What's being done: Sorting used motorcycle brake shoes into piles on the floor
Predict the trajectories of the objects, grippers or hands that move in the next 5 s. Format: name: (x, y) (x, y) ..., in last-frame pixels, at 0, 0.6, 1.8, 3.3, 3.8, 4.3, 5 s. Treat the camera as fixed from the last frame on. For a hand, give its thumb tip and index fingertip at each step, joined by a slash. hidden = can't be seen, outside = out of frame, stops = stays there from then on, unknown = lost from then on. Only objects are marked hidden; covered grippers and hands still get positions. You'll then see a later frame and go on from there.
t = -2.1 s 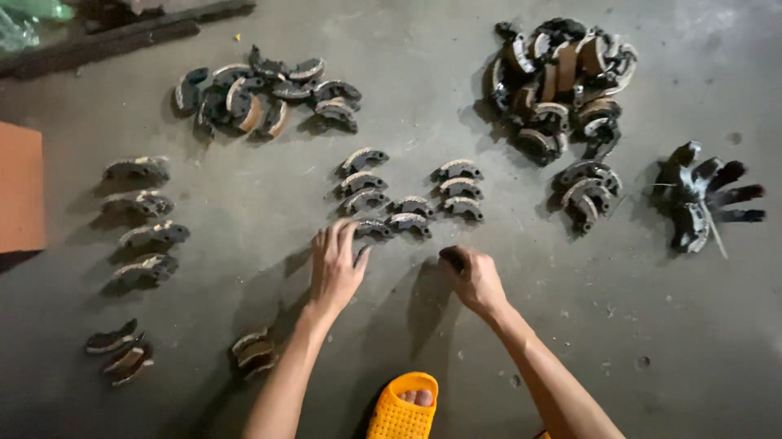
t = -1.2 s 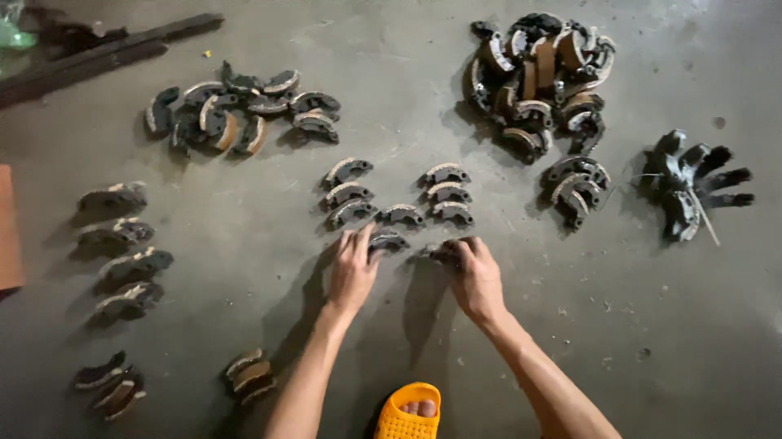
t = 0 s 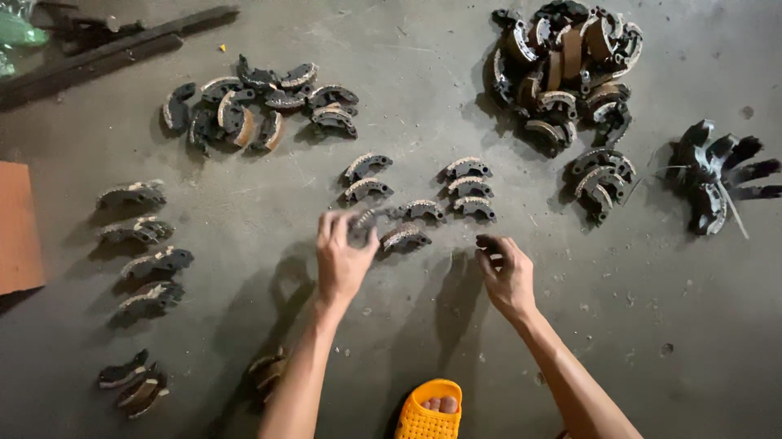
curved dark brake shoe: (362, 222) (394, 247) (336, 293) (348, 273) stops
curved dark brake shoe: (489, 245) (472, 253) hidden hidden hidden hidden hidden
left hand: (373, 234)/(361, 220) (403, 253)/(392, 238) (349, 291)/(328, 257) (357, 316)/(312, 265) (376, 324)/(318, 265) (464, 238)/(476, 222) (360, 180)/(347, 166)
right hand: (478, 252)/(479, 237) (464, 258)/(462, 247) (363, 275)/(364, 260) (365, 201)/(362, 183) (475, 178)/(473, 156) (467, 175)/(465, 170) (455, 188)/(449, 154)

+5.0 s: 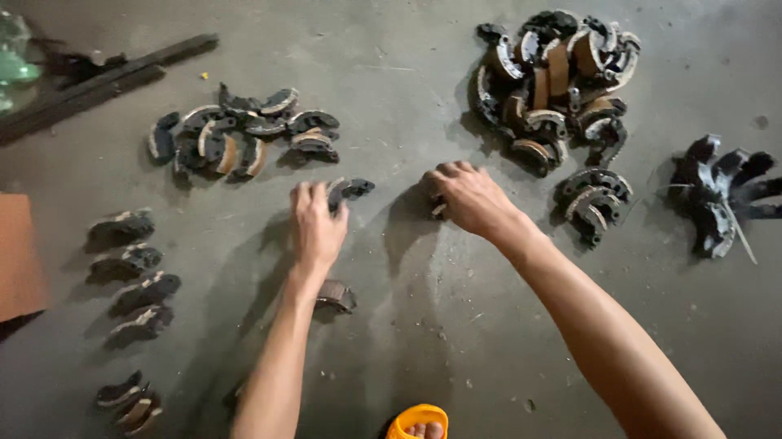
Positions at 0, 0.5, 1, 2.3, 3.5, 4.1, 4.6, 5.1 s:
curved dark brake shoe: (349, 190) (361, 198) (450, 259) (291, 284) (360, 252) hidden hidden hidden
curved dark brake shoe: (335, 295) (335, 295) (335, 295) (335, 295) hidden (332, 274) hidden hidden
curved dark brake shoe: (440, 207) (457, 213) (485, 252) hidden hidden hidden hidden hidden
left hand: (346, 206)/(332, 192) (358, 211)/(348, 200) (437, 264)/(442, 239) (363, 302)/(356, 271) (361, 293)/(358, 290) (316, 278)/(322, 258) unknown
right hand: (443, 212)/(436, 177) (470, 240)/(482, 221) (471, 267)/(481, 239) (351, 291)/(349, 266) (368, 282)/(388, 246) (390, 286)/(383, 252) unknown

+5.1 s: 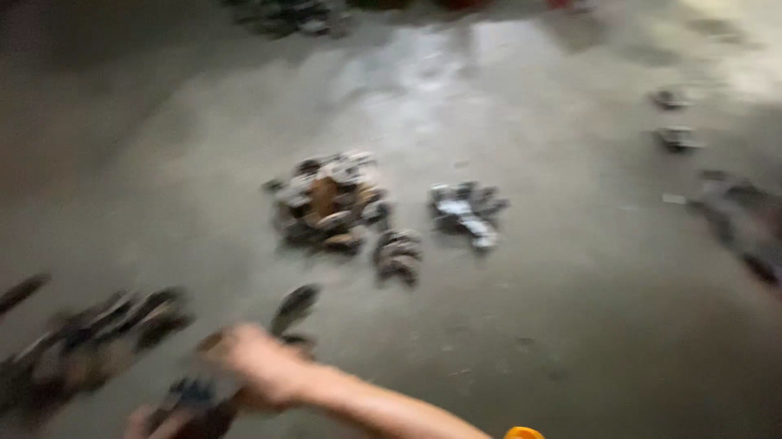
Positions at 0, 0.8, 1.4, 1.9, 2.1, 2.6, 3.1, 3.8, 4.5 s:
curved dark brake shoe: hidden (160, 425) (173, 430) (188, 428) (189, 428) (184, 430) (179, 435) (181, 420) outside
left hand: outside/(185, 411) (208, 416)/(195, 408) (209, 423)/(200, 424) (223, 421)/(217, 426) (225, 422)/(217, 423) (228, 420)/(218, 416) (231, 411)/(215, 416) (226, 396)/(213, 405) (215, 409)/(202, 414)
right hand: (231, 384)/(204, 358) (193, 415)/(188, 400) (262, 353)/(254, 347) (294, 365)/(290, 345) (297, 357)/(295, 345) (224, 409)/(239, 379) (227, 417)/(236, 393) (263, 390)/(264, 378) (230, 390)/(235, 363)

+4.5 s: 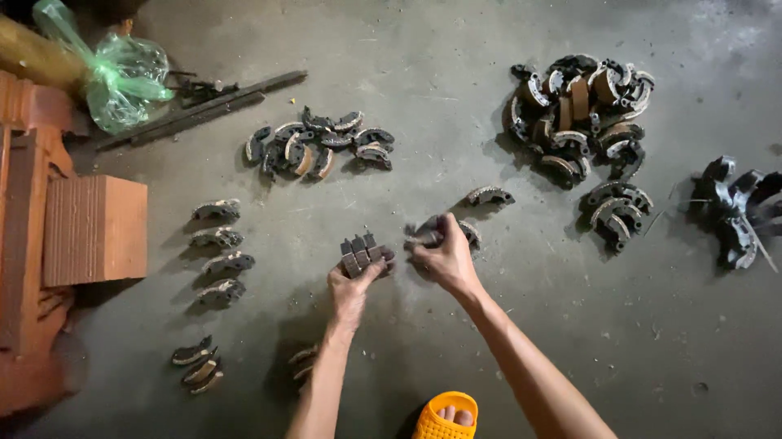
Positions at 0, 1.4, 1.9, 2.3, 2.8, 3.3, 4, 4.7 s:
curved dark brake shoe: (349, 259) (355, 247) (360, 248) (364, 249) (365, 248) (366, 250) (359, 250) (367, 242)
left hand: (392, 257)/(380, 255) (405, 258)/(387, 247) (407, 262)/(389, 250) (412, 264)/(394, 249) (413, 264)/(396, 249) (407, 259)/(395, 251) (398, 257)/(393, 250) (402, 249)/(395, 249)
right hand: (409, 250)/(420, 229) (425, 256)/(427, 242) (409, 259)/(412, 239) (468, 252)/(466, 224) (432, 253)/(438, 247) (401, 269)/(415, 244) (422, 230)/(429, 197) (396, 246)/(393, 238)

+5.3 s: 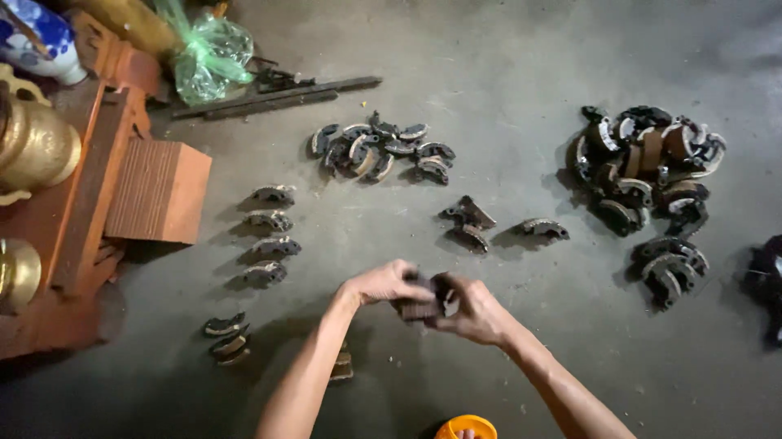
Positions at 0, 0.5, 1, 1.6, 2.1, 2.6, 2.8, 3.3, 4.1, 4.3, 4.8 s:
left hand: (431, 304)/(425, 294) (412, 300)/(399, 304) (280, 358)/(272, 348) (254, 409)/(231, 402) (269, 395)/(250, 387) (284, 396)/(265, 390) (274, 398)/(256, 391) (272, 392)/(254, 385) (288, 353)/(260, 341) (396, 263)/(385, 254) (433, 230)/(427, 226)
right hand: (431, 320)/(432, 287) (401, 312)/(395, 281) (384, 322)/(374, 304) (339, 297)/(333, 289) (178, 185)/(178, 177) (215, 185)/(211, 177) (219, 193)/(207, 172) (232, 175)/(223, 155) (458, 241)/(460, 222) (462, 261)/(467, 245) (500, 308)/(501, 287)

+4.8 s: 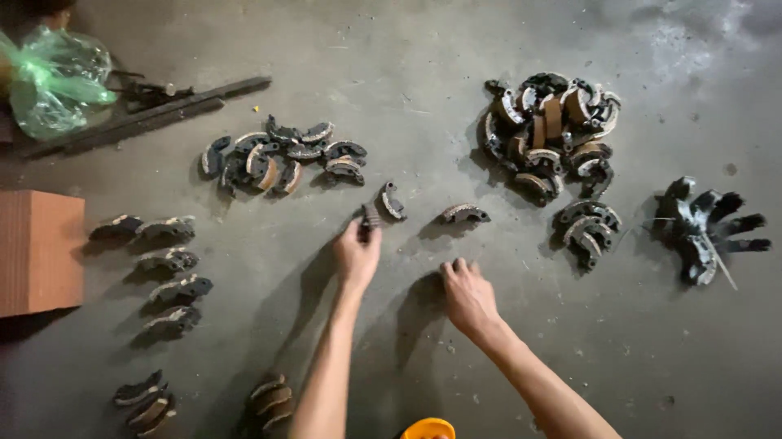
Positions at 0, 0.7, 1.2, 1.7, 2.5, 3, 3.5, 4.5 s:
curved dark brake shoe: (464, 215) (464, 215) (464, 215) (464, 215) (476, 236) hidden hidden (350, 294)
left hand: (379, 229)/(372, 225) (363, 239)/(361, 240) (396, 207)/(387, 194) (386, 269)/(395, 250) (438, 248)/(434, 259) (452, 241)/(455, 240) (459, 281)/(450, 269) (370, 368)/(369, 353)
right hand: (454, 292)/(452, 272) (403, 257)/(393, 237) (424, 295)/(426, 274) (445, 283)/(441, 270) (469, 246)/(467, 228) (501, 292)/(493, 266) (466, 272)/(466, 255) (396, 364)/(384, 332)

